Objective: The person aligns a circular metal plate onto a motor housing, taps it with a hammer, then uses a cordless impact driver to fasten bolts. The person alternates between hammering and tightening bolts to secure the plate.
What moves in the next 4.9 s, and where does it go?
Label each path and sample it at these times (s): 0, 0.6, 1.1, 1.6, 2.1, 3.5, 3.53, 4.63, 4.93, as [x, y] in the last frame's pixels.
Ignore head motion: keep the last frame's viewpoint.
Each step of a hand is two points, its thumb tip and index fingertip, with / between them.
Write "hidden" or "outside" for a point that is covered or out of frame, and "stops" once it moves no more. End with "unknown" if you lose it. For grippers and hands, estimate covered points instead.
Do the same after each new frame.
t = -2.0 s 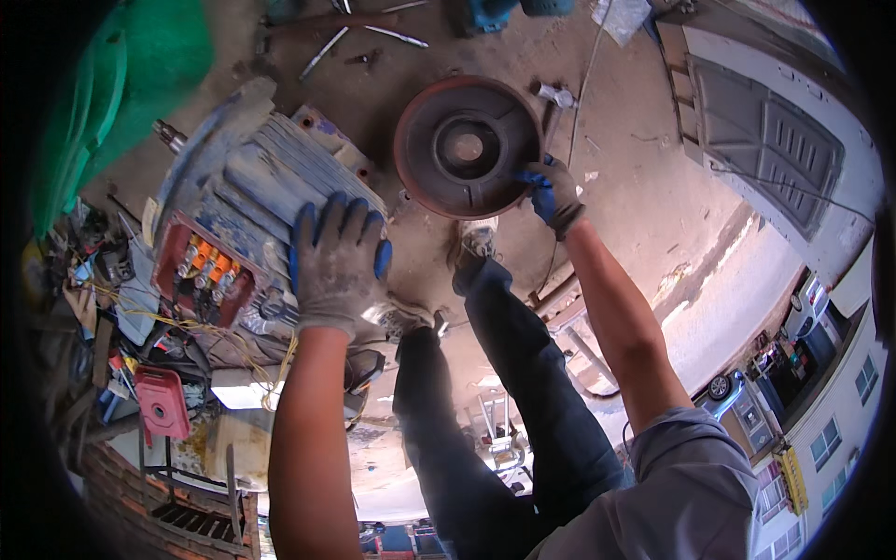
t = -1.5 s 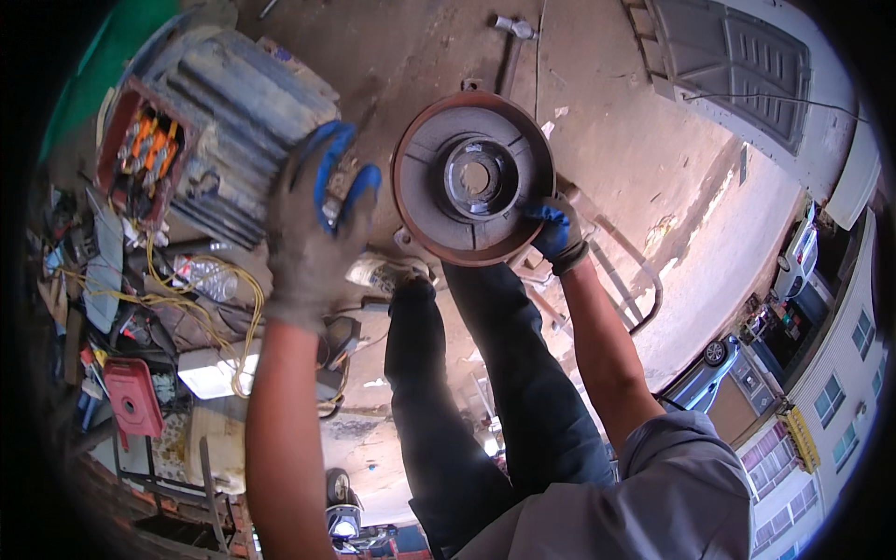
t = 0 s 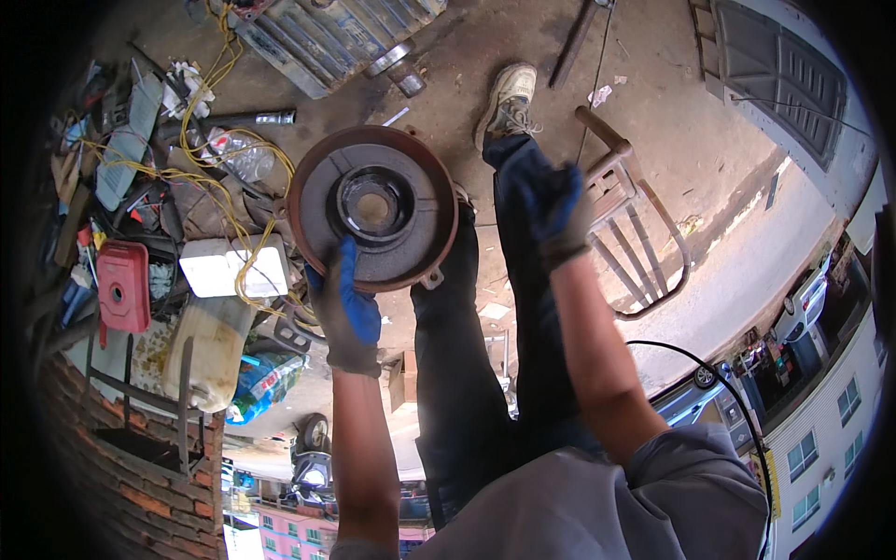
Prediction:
round rusty metal end plate: [372, 209] [402, 195] [391, 196] [419, 171] [438, 114] [411, 89] [411, 88] [402, 87] [389, 89]
left hand: [340, 251]/[328, 230] [383, 229]/[375, 210] [377, 225]/[354, 215] [404, 207]/[406, 188] [360, 136]/[383, 129] [329, 111]/[354, 97] [330, 110]/[354, 97] [295, 99]/[333, 88] [285, 98]/[304, 87]
right hand: [546, 168]/[539, 160] [448, 210]/[476, 169] [470, 192]/[477, 184] [471, 182]/[471, 158] [491, 97]/[489, 97] [461, 10]/[456, 47] [462, 10]/[457, 47] [403, 110]/[402, 104] [387, 112]/[387, 106]

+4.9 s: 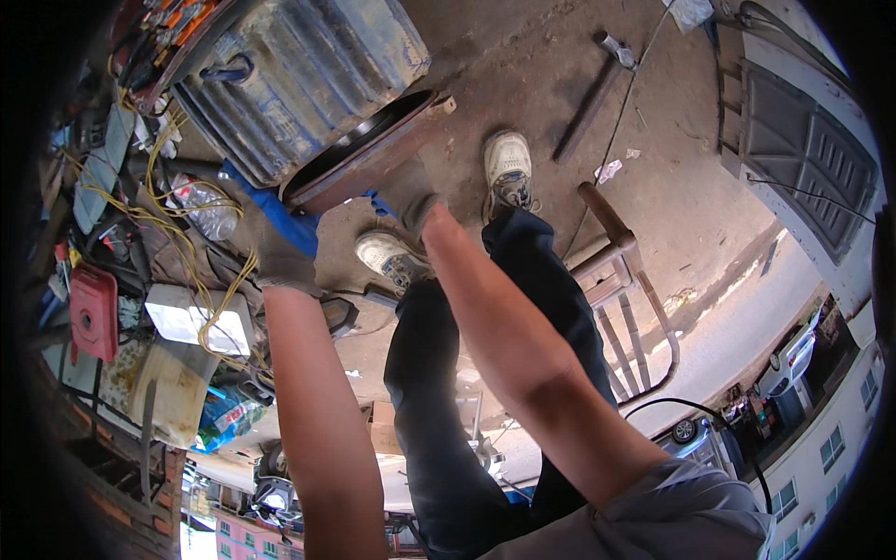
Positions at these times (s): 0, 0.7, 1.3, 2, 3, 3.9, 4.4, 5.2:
round rusty metal end plate: [364, 157] [440, 154] [435, 148] [426, 143] [470, 134] [461, 153] [465, 133] [451, 132]
ball-peen hammer: [591, 95] [591, 95] [591, 95] [591, 95] [591, 95] [591, 95] [591, 95] [578, 132]
left hand: [239, 166]/[268, 146] [336, 183]/[337, 164] [305, 205]/[316, 202] [411, 244]/[434, 88] [418, 182]/[439, 113] [466, 203]/[469, 96] [454, 191]/[480, 125] [416, 180]/[440, 132]
right hand: [360, 183]/[363, 173] [427, 177]/[423, 169] [429, 197]/[440, 144] [448, 158]/[424, 141] [547, 115]/[552, 118] [467, 145]/[434, 127] [472, 132]/[447, 112] [544, 140]/[539, 144]

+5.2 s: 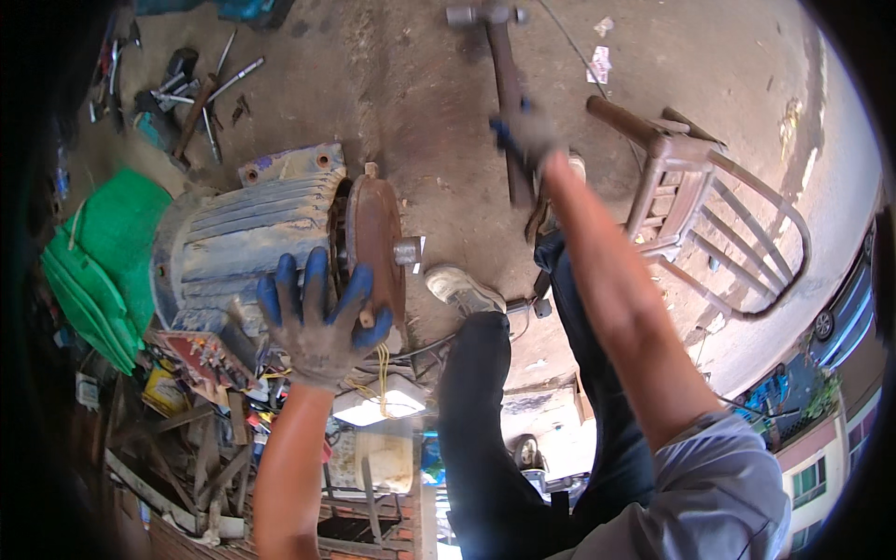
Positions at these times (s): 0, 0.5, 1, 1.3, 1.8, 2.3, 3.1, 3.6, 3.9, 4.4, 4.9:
ball-peen hammer: [505, 91] [515, 347] [458, 348] [590, 381] [506, 383] [431, 347] [475, 388] [505, 345] [567, 372] [466, 371] [480, 355]
left hand: [382, 307]/[363, 271] [369, 288]/[356, 248] [370, 284]/[356, 243] stops
right hand: [496, 118]/[500, 121] [496, 293]/[495, 292] [453, 287]/[452, 288] [582, 306]/[574, 301] [474, 317]/[469, 310] [434, 300]/[435, 301] [433, 323]/[430, 320] [489, 297]/[496, 297] [541, 308]/[536, 307] [425, 329]/[431, 316] [481, 300]/[481, 303]

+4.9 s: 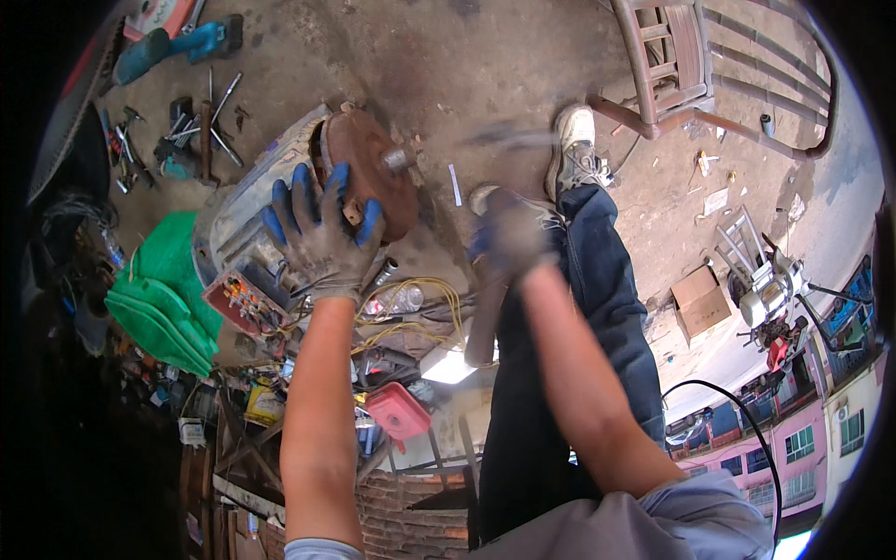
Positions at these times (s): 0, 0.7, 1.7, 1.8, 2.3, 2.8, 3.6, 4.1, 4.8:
ball-peen hammer: [498, 235] [463, 243] [610, 205] [672, 164] [514, 224] [458, 247] [482, 240] [445, 258] [450, 244]
left hand: [369, 203]/[339, 168] [368, 202]/[306, 168] stops
right hand: [505, 197]/[510, 202] [482, 194]/[485, 193] [594, 157]/[589, 158] [670, 112]/[661, 114] [490, 193]/[493, 198] [441, 226]/[452, 228] [455, 219]/[461, 213] [450, 225]/[455, 229] [421, 226]/[429, 225]

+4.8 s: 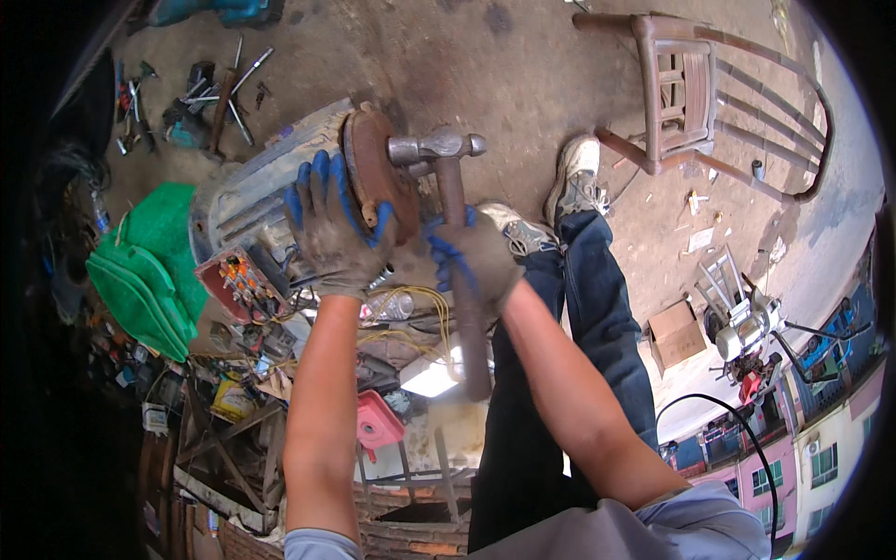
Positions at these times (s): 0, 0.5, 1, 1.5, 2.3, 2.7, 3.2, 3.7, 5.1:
ball-peen hammer: [459, 252] [537, 72] outside stops
small dark bolt: [265, 90] [265, 90] [265, 90] [279, 68] [390, 192] [382, 193] [379, 191] [379, 191] [382, 206]
left hand: [385, 204]/[337, 154] [400, 202]/[364, 157] [405, 211]/[377, 169] [402, 201]/[360, 158] [391, 202]/[357, 176] [385, 198]/[350, 173] [384, 197]/[347, 176] unknown
right hand: [439, 228]/[444, 229] [494, 40]/[488, 49] [307, 84]/[290, 75] [287, 67]/[285, 62] [401, 186]/[404, 166] [395, 184]/[385, 170] [394, 180]/[381, 166] [397, 181]/[378, 168] [392, 196]/[382, 176]

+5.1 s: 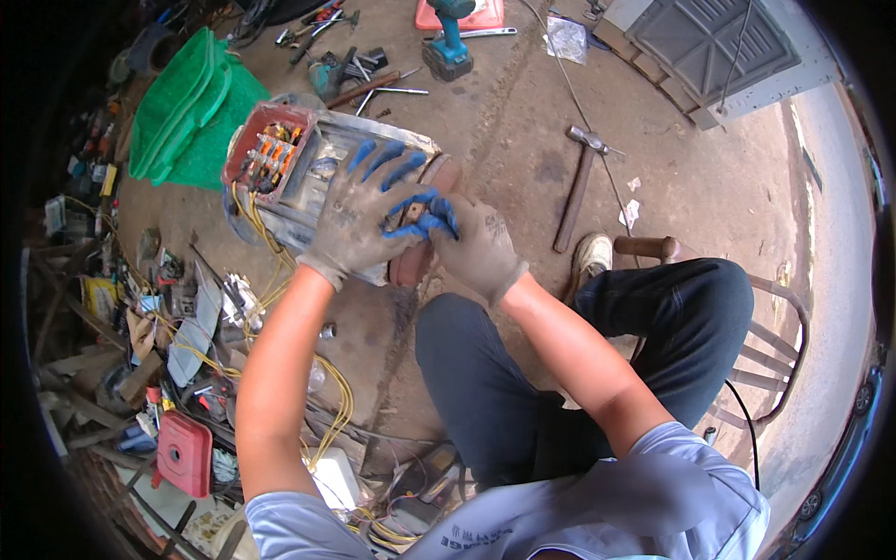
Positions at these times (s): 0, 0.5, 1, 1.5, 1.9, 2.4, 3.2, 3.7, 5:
teal cordless impact driver: [449, 32] [449, 32] [458, 29] [552, 123] [544, 283] [513, 285] [521, 279] [519, 275] [529, 279]
left hand: [421, 231]/[426, 189] [419, 230]/[425, 192] [428, 253]/[432, 223] [425, 233]/[424, 197] [422, 230]/[424, 191] [419, 234]/[427, 192] [414, 231]/[429, 195] [416, 230]/[428, 195] [423, 236]/[425, 197]
right hand: [431, 226]/[437, 207] [455, 196]/[455, 187] [441, 30]/[461, 15] [540, 125]/[536, 108] [535, 301]/[533, 271] [499, 308]/[491, 275] [502, 302]/[501, 270] [501, 301]/[499, 269] [508, 304]/[506, 273]

